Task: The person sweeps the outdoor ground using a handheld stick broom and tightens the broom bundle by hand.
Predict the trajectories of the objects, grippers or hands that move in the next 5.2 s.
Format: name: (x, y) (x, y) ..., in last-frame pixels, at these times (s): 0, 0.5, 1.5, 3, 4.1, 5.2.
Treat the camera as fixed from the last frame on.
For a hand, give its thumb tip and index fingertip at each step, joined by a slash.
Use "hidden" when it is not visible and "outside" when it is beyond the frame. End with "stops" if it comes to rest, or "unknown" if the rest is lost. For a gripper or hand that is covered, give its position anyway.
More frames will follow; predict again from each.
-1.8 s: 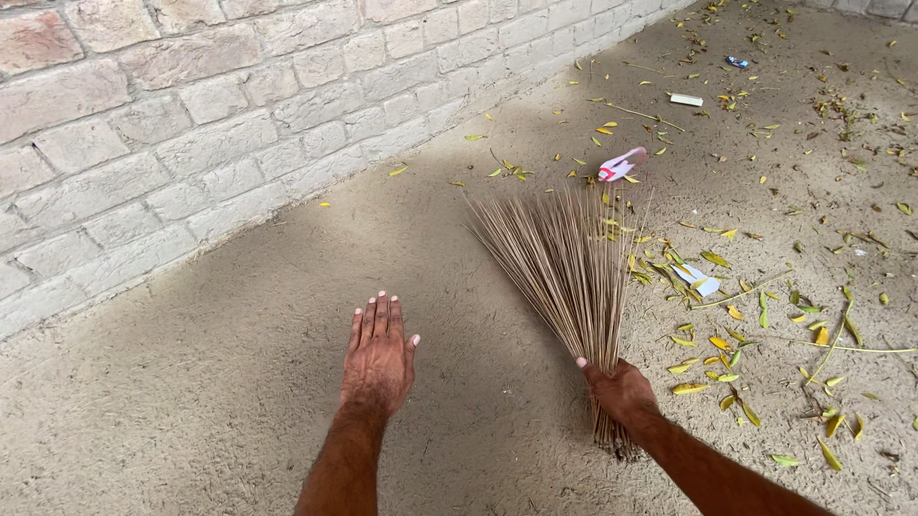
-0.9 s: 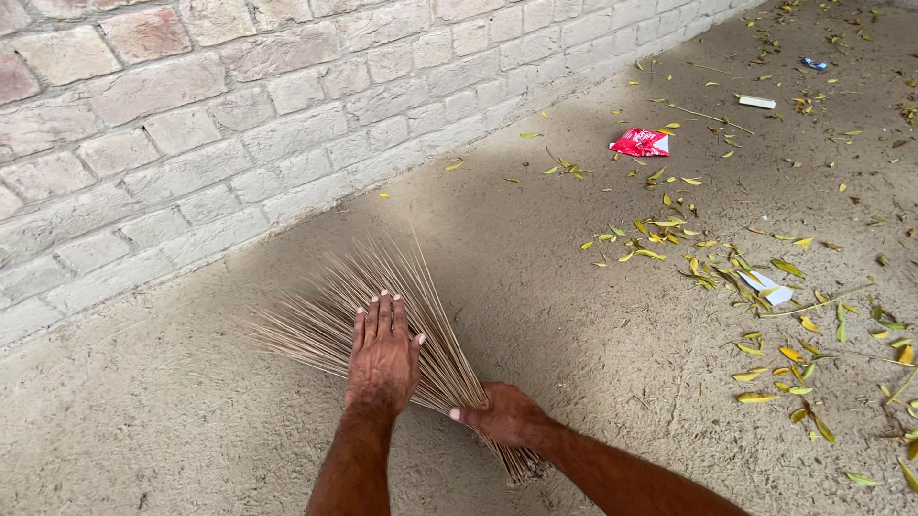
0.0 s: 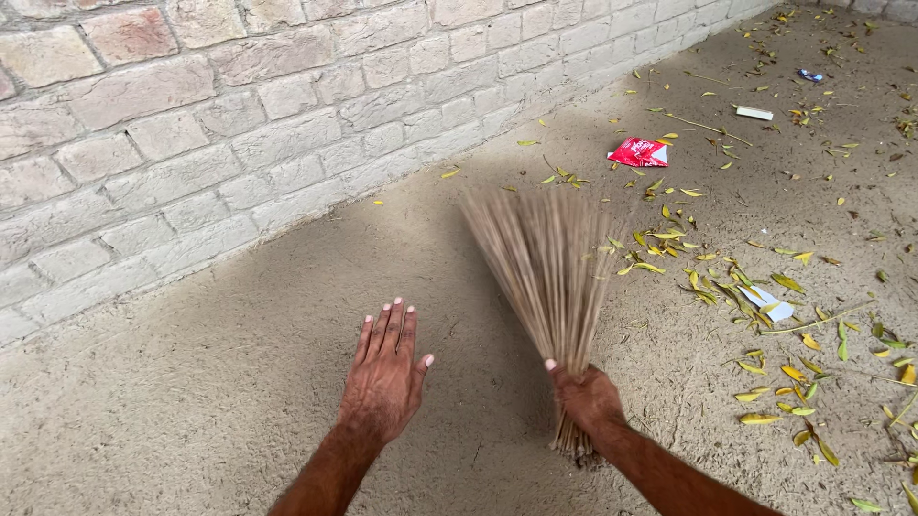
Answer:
stick broom: (556, 301) (338, 359) (581, 284) (546, 261) (436, 299) (577, 272)
left hand: (427, 353)/(407, 312) (419, 354)/(390, 312) (528, 300)/(503, 263) (389, 320)/(354, 285) (419, 320)/(398, 291) (482, 271)/(470, 238)
right hand: (552, 369)/(556, 385) (401, 424)/(425, 427) (579, 340)/(598, 375) (530, 315)/(538, 336) (450, 350)/(471, 373) (590, 314)/(600, 346)

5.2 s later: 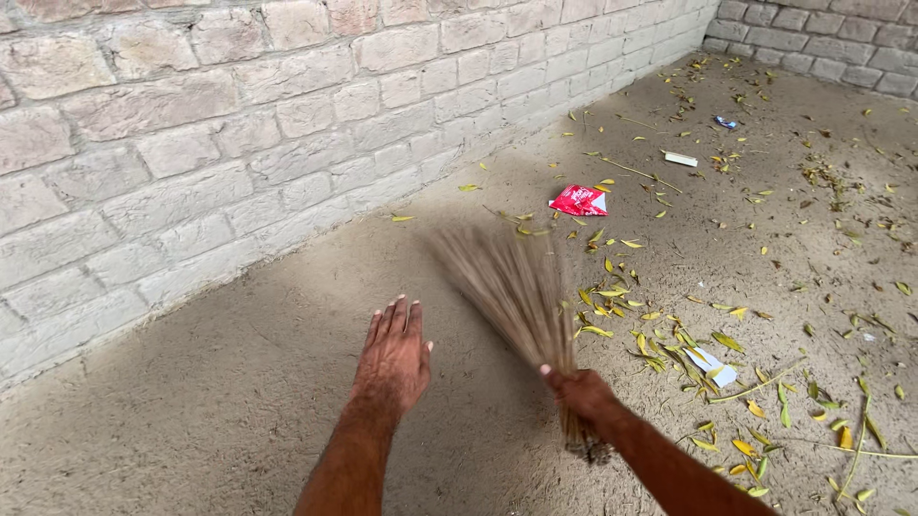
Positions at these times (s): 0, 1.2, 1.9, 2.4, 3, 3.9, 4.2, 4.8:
stick broom: (528, 322) (442, 312) (480, 315) (622, 317) (547, 384) (578, 353) (619, 365) (606, 345)
red wrapper: (579, 202) (579, 202) (579, 202) (603, 186) (611, 187) stops
left hand: (425, 341)/(408, 303) (403, 339)/(392, 302) (454, 326)/(446, 288) (481, 331)/(474, 293) (514, 334)/(508, 295) (545, 336)/(539, 295) (537, 338)/(532, 296) (537, 339)/(532, 297)
right hand: (545, 369)/(558, 401) (464, 368)/(479, 381) (499, 384)/(508, 395) (621, 382)/(636, 410) (606, 464)/(627, 448) (632, 441)/(636, 450) (664, 446)/(678, 438) (656, 428)/(674, 439)

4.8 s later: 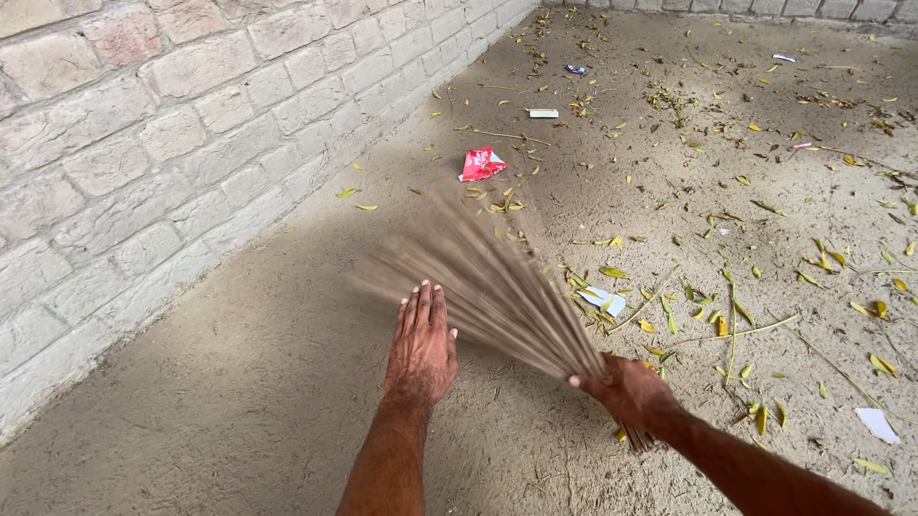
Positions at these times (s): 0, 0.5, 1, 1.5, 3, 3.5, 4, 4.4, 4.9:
stick broom: (519, 312) (584, 262) (531, 313) (516, 287) (480, 316) (554, 273) (310, 363) (443, 350) (462, 302)
left hand: (447, 328)/(432, 289) (437, 332)/(422, 291) (437, 331)/(421, 289) (435, 332)/(416, 292) (408, 346)/(389, 307) (412, 347)/(392, 307) (367, 356)/(348, 319) (364, 355)/(345, 319) (394, 331)/(376, 292)
right hand: (576, 377)/(597, 381) (612, 347)/(639, 356) (578, 382)/(602, 369) (552, 365)/(574, 362) (522, 393)/(546, 386) (564, 355)/(594, 368) (409, 418)/(427, 415) (492, 400)/(506, 414) (499, 366)/(514, 383)

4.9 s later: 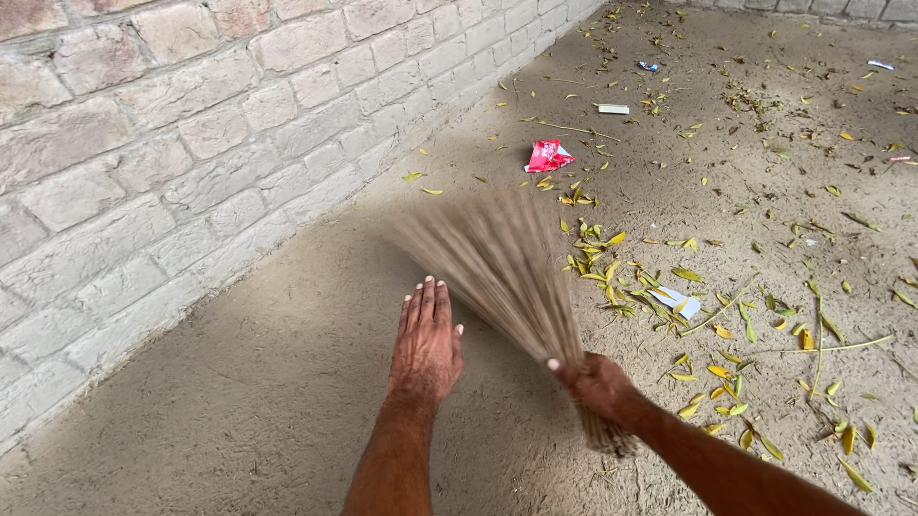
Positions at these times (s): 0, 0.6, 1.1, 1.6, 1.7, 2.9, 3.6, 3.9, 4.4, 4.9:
stick broom: (516, 301) (315, 384) (535, 286) (507, 265) (451, 288) (524, 268) (434, 357) (464, 276) (488, 264) (539, 249)
left hand: (454, 325)/(438, 285) (386, 362)/(365, 323) (435, 353)/(413, 315) (511, 341)/(488, 278) (504, 323)/(486, 274) (414, 343)/(385, 309) (424, 310)/(399, 278) (458, 294)/(437, 262) (436, 281)/(419, 248) (451, 283)/(438, 250)
right hand: (553, 368)/(566, 387) (425, 431)/(441, 423) (541, 341)/(560, 370) (527, 359)/(550, 369) (518, 370)/(541, 396) (537, 319)/(556, 334) (469, 383)/(476, 374) (503, 327)/(519, 341) (524, 314)/(533, 331) (537, 297)/(555, 323)

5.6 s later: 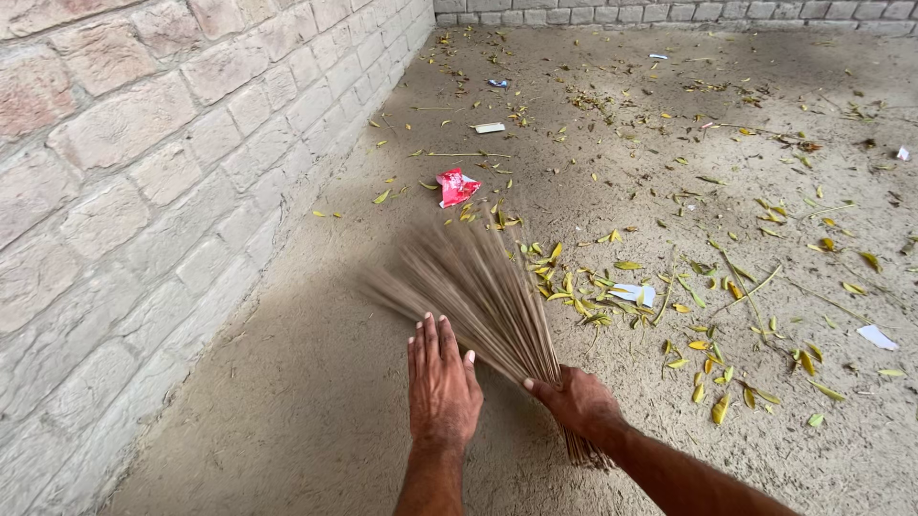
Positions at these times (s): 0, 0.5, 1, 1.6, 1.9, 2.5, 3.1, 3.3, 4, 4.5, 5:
stick broom: (495, 322) (449, 367) (495, 305) (582, 357) (613, 309) (656, 321) (573, 351) (604, 351) (560, 354) (636, 326) (550, 357)
left hand: (471, 348)/(442, 317) (545, 324)/(514, 291) (567, 313)/(535, 283) (543, 330)/(510, 296) (509, 348)/(478, 313) (529, 353)/(496, 317) (541, 347)/(507, 310) (526, 351)/(494, 314) (542, 351)/(510, 315) (527, 364)/(497, 325) (530, 363)/(499, 325)
right hand: (528, 387)/(556, 402) (540, 434)/(555, 434) (587, 401)/(624, 419) (627, 429)/(649, 424) (653, 389)/(681, 415) (693, 400)/(715, 418) (628, 421)/(649, 438) (650, 422)/(672, 427) (606, 424)/(625, 438) (650, 389)/(676, 411) (595, 430)/(613, 429)

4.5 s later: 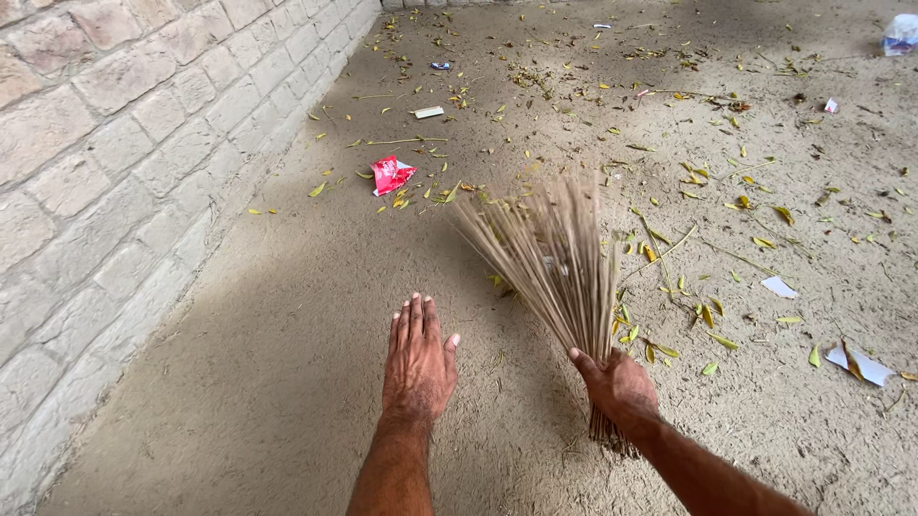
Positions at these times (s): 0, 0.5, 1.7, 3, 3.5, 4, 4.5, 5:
stick broom: (567, 294) (485, 328) (593, 299) (595, 397) (674, 330) (603, 387) (679, 347) (577, 436)
white paper scrap: (555, 264) (555, 264) (555, 264) (555, 264) (614, 210) (699, 196) stops
left hand: (452, 335)/(425, 300) (453, 334)/(426, 300) (498, 335)/(472, 298) (502, 337)/(475, 298) (509, 341)/(483, 302) (510, 336)/(483, 297) (512, 338)/(486, 299) (516, 341)/(489, 300)
right hand: (576, 352)/(604, 371) (523, 393)/(546, 391) (633, 376)/(659, 386) (690, 476)/(695, 475) (733, 421)/(757, 413) (682, 471)/(696, 473) (751, 451)/(777, 443) outside/(708, 511)

